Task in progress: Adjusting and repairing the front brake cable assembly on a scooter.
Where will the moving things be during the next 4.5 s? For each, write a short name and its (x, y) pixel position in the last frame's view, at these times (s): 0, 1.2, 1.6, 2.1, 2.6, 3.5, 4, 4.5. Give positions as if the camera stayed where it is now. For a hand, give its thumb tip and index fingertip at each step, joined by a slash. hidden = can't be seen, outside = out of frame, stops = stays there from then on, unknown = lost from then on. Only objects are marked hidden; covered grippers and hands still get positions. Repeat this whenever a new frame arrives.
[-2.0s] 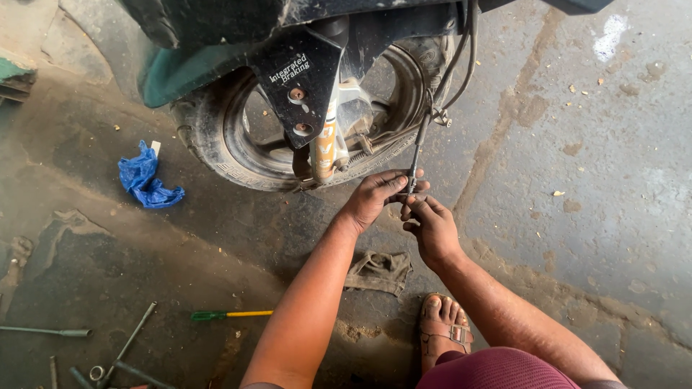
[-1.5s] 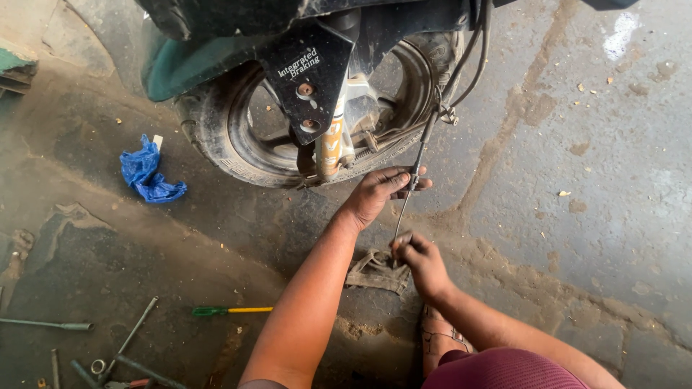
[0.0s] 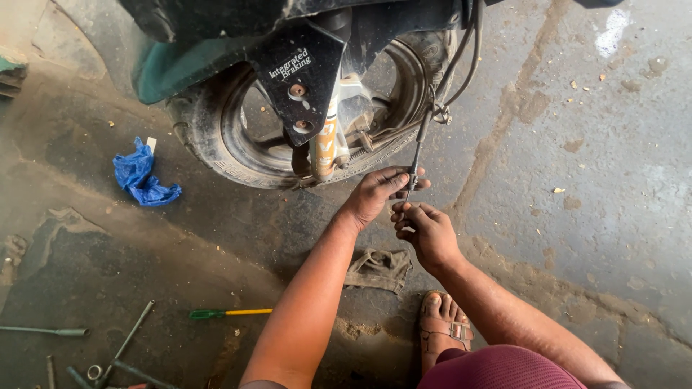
thin steel inner cable: (407, 199) (411, 193) (411, 193) (407, 196) (404, 210) (398, 234) (371, 245) (328, 302)
black outer cable housing: (422, 134) (422, 134) (422, 134) (423, 133) (425, 132) (409, 146) stops
left hand: (406, 177)/(421, 173) (405, 177)/(420, 174) (405, 177)/(419, 173) (404, 177)/(419, 174) (410, 178)/(417, 168) (409, 206)/(404, 166) (377, 251)/(371, 244) (318, 337)/(314, 328)
right hand: (410, 207)/(398, 209) (407, 197)/(416, 200) (414, 196)/(408, 198) (417, 195)/(403, 197) (405, 199)/(410, 202) (392, 253)/(379, 248) (395, 225)/(382, 216) (390, 172)/(384, 165)

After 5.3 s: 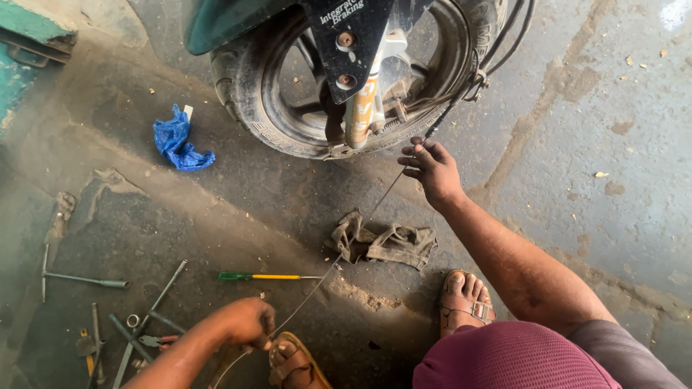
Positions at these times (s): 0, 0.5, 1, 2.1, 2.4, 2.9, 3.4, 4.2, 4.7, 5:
thin steel inner cable: (337, 259) (316, 271) (316, 270) (334, 271) (330, 270) (325, 254) (338, 255) (337, 260) (345, 264) (345, 260)
left hand: (266, 346)/(268, 335) (229, 341)/(233, 328) (210, 335)/(212, 332) (178, 361)/(180, 344) (174, 351)/(173, 348) (213, 326)/(220, 321) (210, 348)/(216, 339) (203, 354)/(212, 340) (206, 355)/(216, 348) (215, 350)/(215, 339)
right hand: (419, 148)/(413, 141) (409, 168)/(404, 168) (409, 183)/(403, 183) (396, 196)/(389, 190) (409, 195)/(409, 186) (432, 180)/(436, 176) (416, 183)/(418, 176) (409, 173)/(414, 169) (404, 162)/(407, 143) (406, 161)/(401, 154)

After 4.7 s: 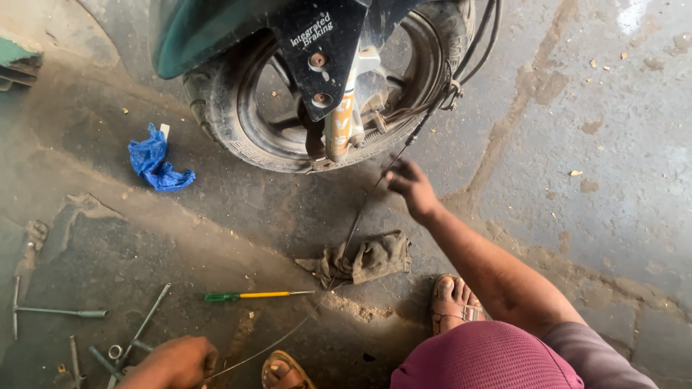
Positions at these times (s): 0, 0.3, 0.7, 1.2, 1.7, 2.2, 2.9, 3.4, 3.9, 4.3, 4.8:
thin steel inner cable: (335, 276) (336, 271) (299, 256) (321, 266) (351, 268) (346, 249) (371, 232) (366, 231) (368, 228) (383, 216) (394, 206)
left hand: (195, 379)/(205, 371) (204, 373)/(204, 361) (227, 345)/(223, 333) (274, 318)/(280, 311) (308, 311)/(321, 307) (325, 296)/(335, 290) (370, 247)/(376, 239) (367, 245)/(374, 240) (359, 249)/(360, 235) (368, 248)/(371, 237) (373, 232)/(377, 229)
right hand: (390, 171)/(392, 152) (392, 169)/(387, 162) (381, 180)/(373, 170) (387, 176)/(380, 169) (383, 178)/(376, 174) (392, 181)/(385, 178) (393, 168)/(386, 167) (390, 178)/(383, 174) (391, 175)/(383, 167) (394, 179)/(387, 175) (404, 184)/(398, 174)

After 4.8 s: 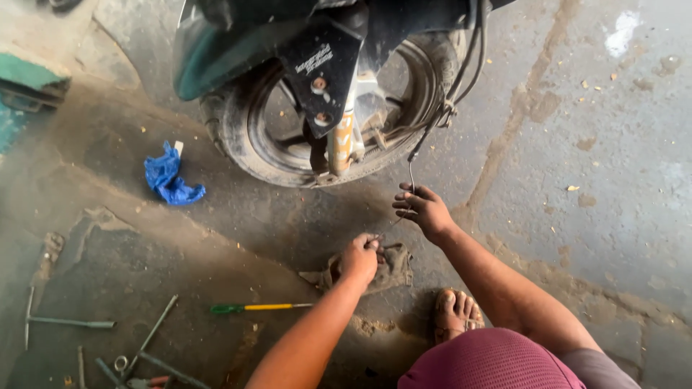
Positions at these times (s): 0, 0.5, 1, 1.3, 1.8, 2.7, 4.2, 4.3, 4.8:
thin steel inner cable: (398, 218) (394, 222) (394, 203) (396, 189) (400, 187) (397, 176) (409, 185) (414, 184) (418, 181)
black outer cable housing: (425, 136) (425, 136) (425, 136) (425, 136) (420, 129) (418, 121) (429, 122) stops
left hand: (379, 244)/(382, 242) (387, 255)/(389, 251) (393, 220)/(393, 219) (394, 197)/(397, 198) (408, 194)/(397, 193) (400, 171)/(395, 172) (423, 157)/(420, 161) stops
right hand: (406, 197)/(402, 188) (400, 201)/(394, 197) (401, 183)/(397, 177) (401, 181)/(397, 176) (400, 171)/(403, 168) (398, 164)/(402, 164) (416, 188)/(409, 189) (418, 188)/(411, 189) (423, 185)/(416, 185)

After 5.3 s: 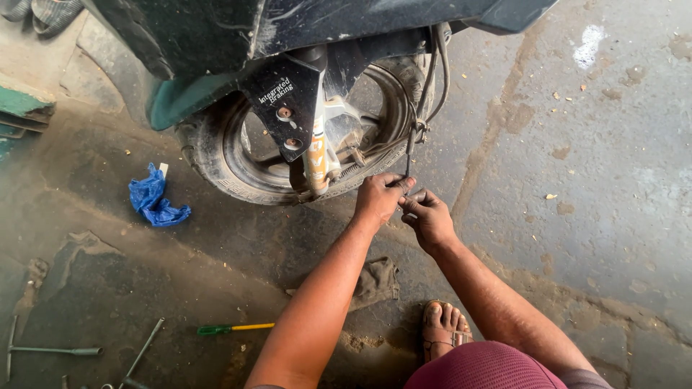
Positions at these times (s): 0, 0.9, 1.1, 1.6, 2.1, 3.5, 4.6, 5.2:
dirty grey rag: (373, 283) (373, 283) (373, 283) (373, 283) (353, 268) (402, 264) (410, 301) (410, 301)
scooter front wheel: (308, 126) (308, 126) (308, 126) (308, 126) (308, 126) (308, 126) (347, 121) (264, 176)
left hand: (413, 179)/(408, 180) (409, 181)/(405, 184) (409, 182)/(403, 185) (377, 237)/(368, 232) (355, 255)/(353, 247) (344, 146)/(257, 116) (343, 77)/(322, 56) (167, 265)/(83, 267)
right hand: (405, 199)/(410, 201) (403, 200)/(401, 202) (403, 200)/(398, 202) (394, 207)/(393, 201) (367, 265)/(357, 252) (413, 274)/(395, 254) (435, 144)/(421, 85) (341, 211)/(325, 180)

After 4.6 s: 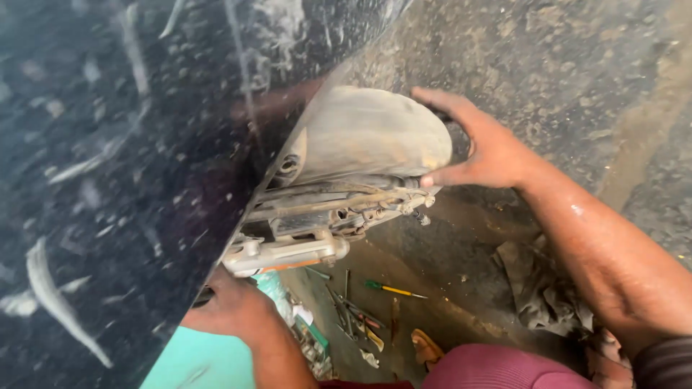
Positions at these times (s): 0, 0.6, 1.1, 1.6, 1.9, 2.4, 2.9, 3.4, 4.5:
black outer cable housing: hidden hidden hidden hidden hidden hidden (502, 168) (450, 191) (423, 194)
scooter front wheel: (368, 146) (364, 165) (366, 171) (371, 177) (374, 155) (371, 131) (463, 93) (398, 161) (331, 212)
left hand: (210, 262)/(193, 262) (220, 309)/(191, 317) unknown
right hand: (428, 186)/(420, 95) (409, 207)/(396, 175) (451, 128)/(442, 61) (445, 199)/(448, 137) (437, 191)/(429, 140) (479, 200)/(481, 178) (482, 191)/(489, 180) (459, 172)/(463, 161) (429, 167)/(444, 159)

